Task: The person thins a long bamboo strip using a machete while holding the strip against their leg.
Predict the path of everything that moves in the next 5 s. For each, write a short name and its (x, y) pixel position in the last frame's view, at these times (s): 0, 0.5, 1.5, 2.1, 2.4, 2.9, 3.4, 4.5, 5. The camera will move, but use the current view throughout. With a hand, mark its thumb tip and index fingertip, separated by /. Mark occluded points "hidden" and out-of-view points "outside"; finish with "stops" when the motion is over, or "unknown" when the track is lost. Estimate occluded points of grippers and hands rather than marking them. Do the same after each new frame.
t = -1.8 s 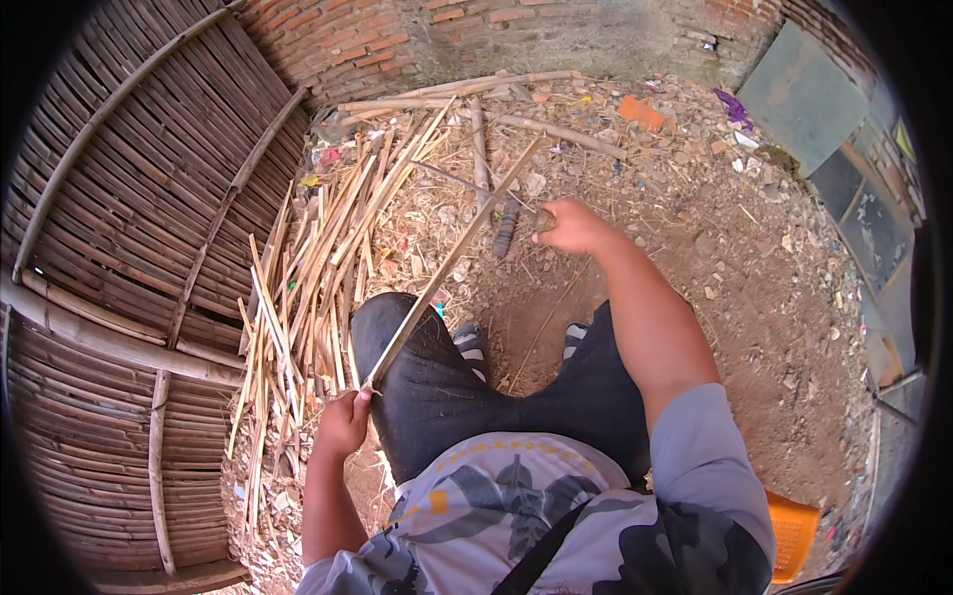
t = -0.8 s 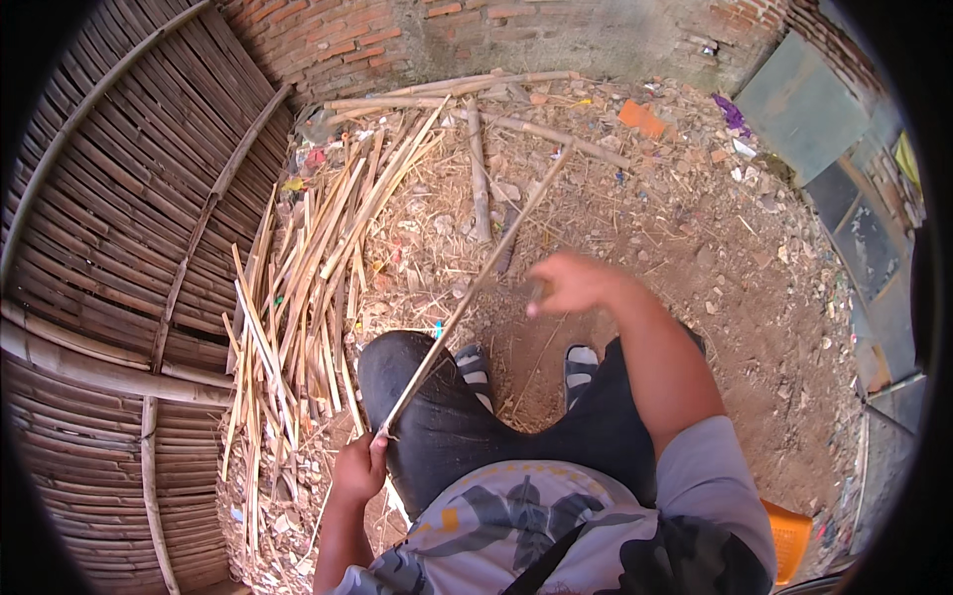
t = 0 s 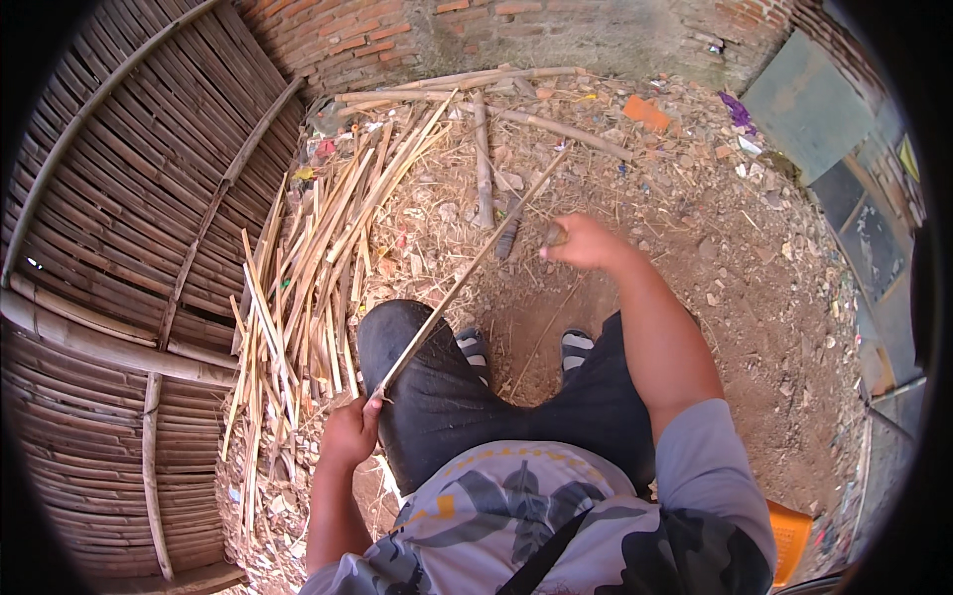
machete with wooden handle: (499, 193) (502, 192) (442, 314) (449, 282) (503, 195) (509, 186) (470, 248) (441, 316) (453, 272)
right hand: (543, 255)/(549, 236) (552, 237)/(564, 225) (513, 312)/(513, 285) (519, 282)/(521, 267) (543, 241)/(552, 228) (546, 237)/(555, 224) (527, 276)/(535, 263) (512, 315)/(513, 290) (520, 299)/(526, 280)

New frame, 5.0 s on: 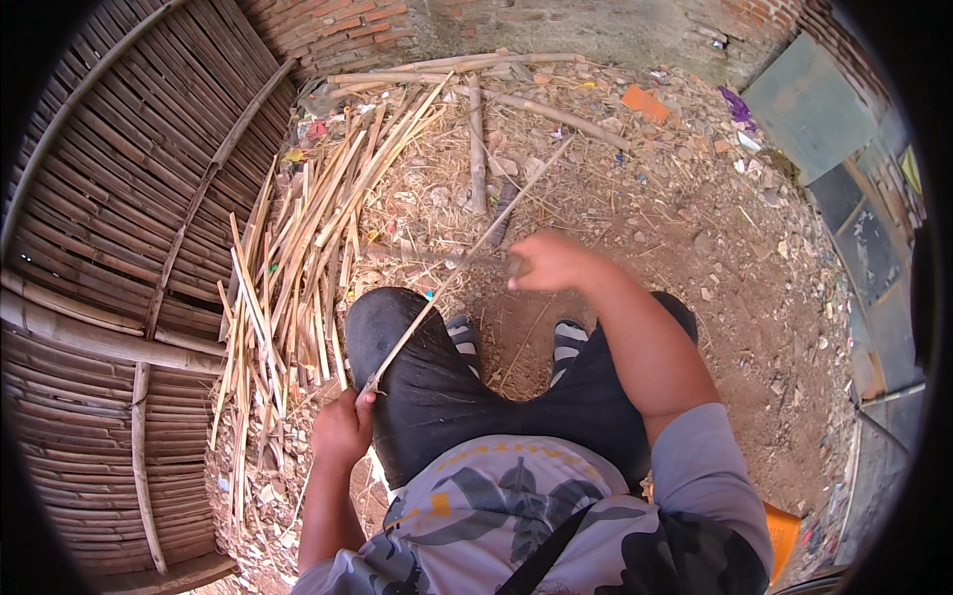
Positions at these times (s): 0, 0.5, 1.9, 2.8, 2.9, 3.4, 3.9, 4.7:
machete with wooden handle: (444, 259) (509, 180) (443, 248) (488, 186) (493, 172) (478, 206) (427, 297) (478, 185)
right hand: (513, 288)/(519, 268) (544, 245)/(553, 220) (511, 279)/(518, 261) (529, 246)/(535, 231) (535, 234)/(540, 221) (523, 250)/(529, 232) (502, 285)/(500, 269) (522, 238)/(533, 230)

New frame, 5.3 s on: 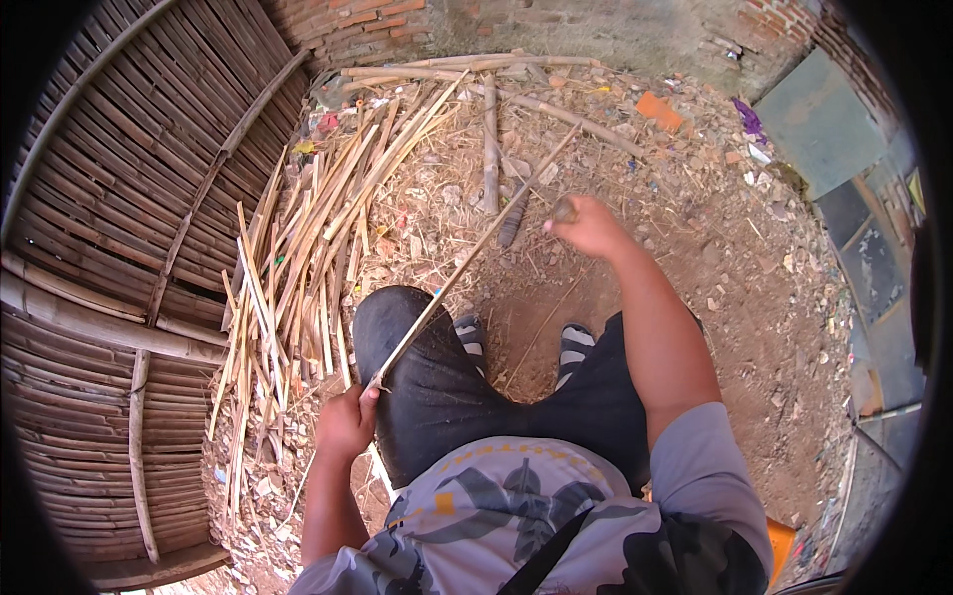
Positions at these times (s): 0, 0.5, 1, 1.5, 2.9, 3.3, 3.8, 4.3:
machete with wooden handle: (514, 178) (439, 304) (456, 235) (490, 194) (460, 239) (496, 185) (513, 173) (430, 316)
right hand: (546, 228)/(553, 212) (511, 303)/(512, 280) (516, 276)/(523, 261) (537, 248)/(542, 231) (525, 275)/(528, 256) (548, 242)/(552, 227) (541, 244)/(547, 231) (505, 311)/(503, 292)

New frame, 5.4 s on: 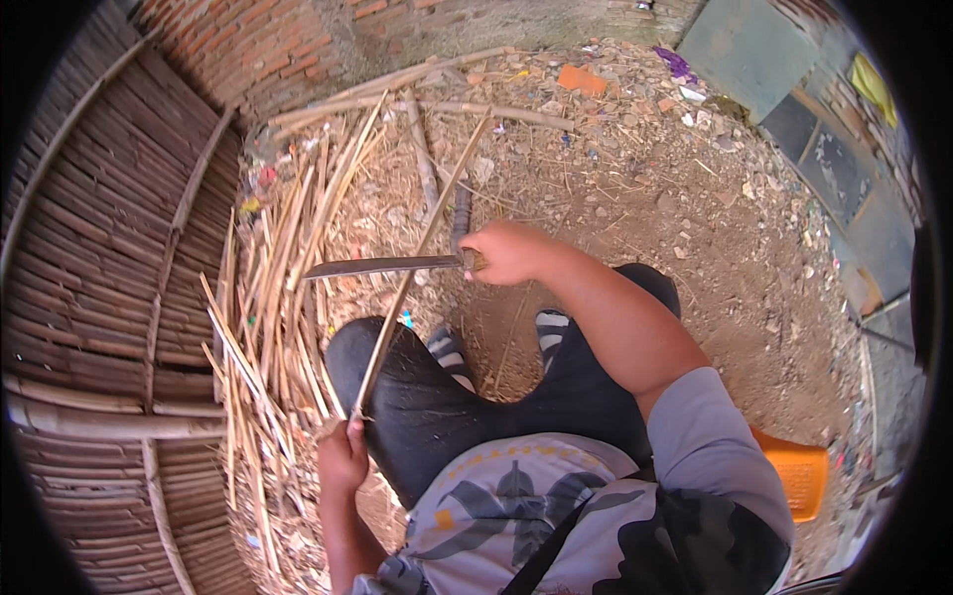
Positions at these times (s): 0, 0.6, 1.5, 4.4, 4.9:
long bamboo strip: (411, 272) (422, 277) stops
machete with wooden handle: (399, 263) (408, 274) (412, 234) (388, 228) (382, 227)
right hand: (473, 280)/(467, 260) (478, 286)/(476, 261) (484, 259)/(481, 236) (448, 290)/(439, 266) (448, 289)/(435, 259)

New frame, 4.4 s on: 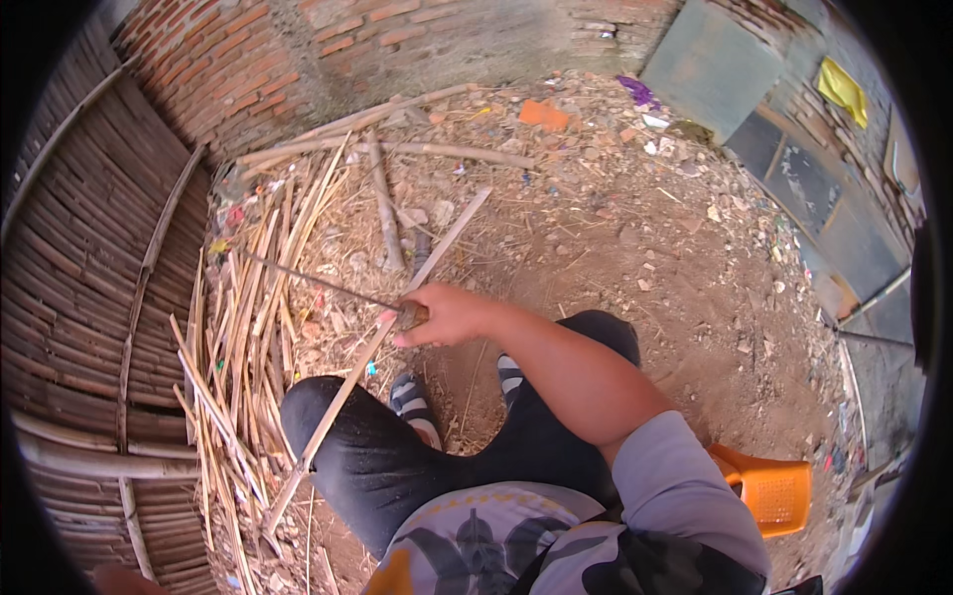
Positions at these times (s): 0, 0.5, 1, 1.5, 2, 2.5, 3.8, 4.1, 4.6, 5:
long bamboo strip: (378, 339) (375, 336) (371, 323) (359, 343) (344, 349) (348, 328) (448, 100) (478, 94) (422, 104) (330, 250)
machete with wooden handle: (337, 287) (330, 286) (329, 290) (349, 347) (349, 342) (346, 321) (478, 113) (499, 107) (509, 104) (357, 292)
right hand: (397, 348)/(389, 322) (396, 347)/(384, 316) (395, 328)/(386, 293) (413, 350)/(417, 330) (413, 348)/(416, 328) (415, 325)/(416, 303) (442, 219)/(452, 215) (451, 208)/(459, 207) (480, 190)/(494, 188) (442, 288)/(434, 272)

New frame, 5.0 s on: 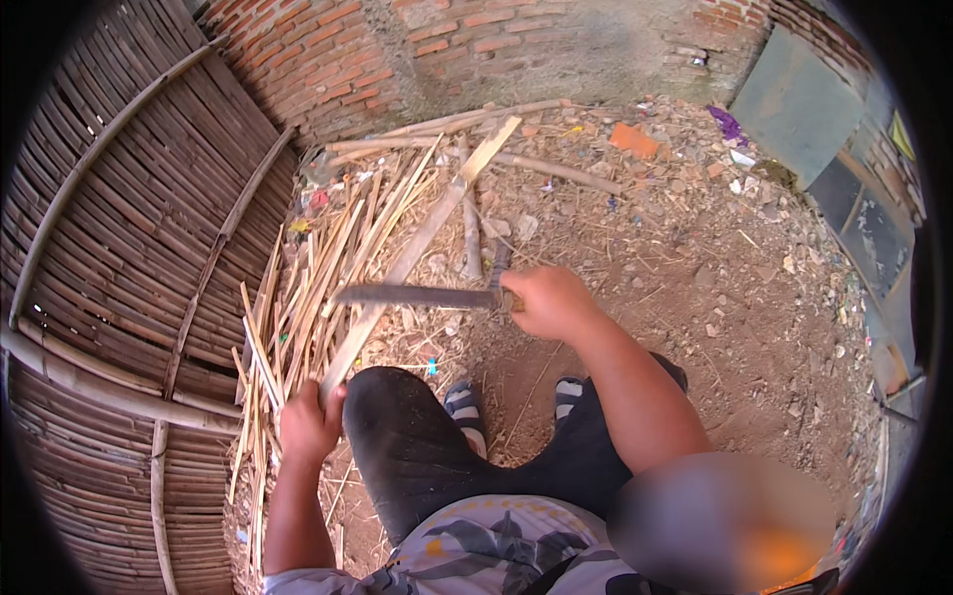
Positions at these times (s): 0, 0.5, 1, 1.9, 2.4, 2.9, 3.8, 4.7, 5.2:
long bamboo strip: (412, 253) (412, 348) (422, 351) (388, 360) (410, 357) (418, 359) (415, 359) (424, 362) (426, 362)
machete with wooden handle: (433, 297) (413, 375) (419, 363) (515, 221) (409, 349) (414, 358) (431, 299) (444, 287) (442, 279)
left hand: (343, 390)/(319, 403) (358, 472)/(339, 483) (360, 478)/(341, 488) (345, 498)/(329, 506) (359, 489)/(342, 499) (363, 489)/(344, 498) (355, 486)/(356, 505) stops
right hand: (517, 308)/(511, 291) (500, 337)/(490, 331) (496, 342)/(488, 336) (549, 279)/(558, 266) (485, 345)/(476, 333) (495, 344)/(486, 335) (503, 328)/(492, 316) (516, 327)/(502, 314) (514, 321)/(502, 305)

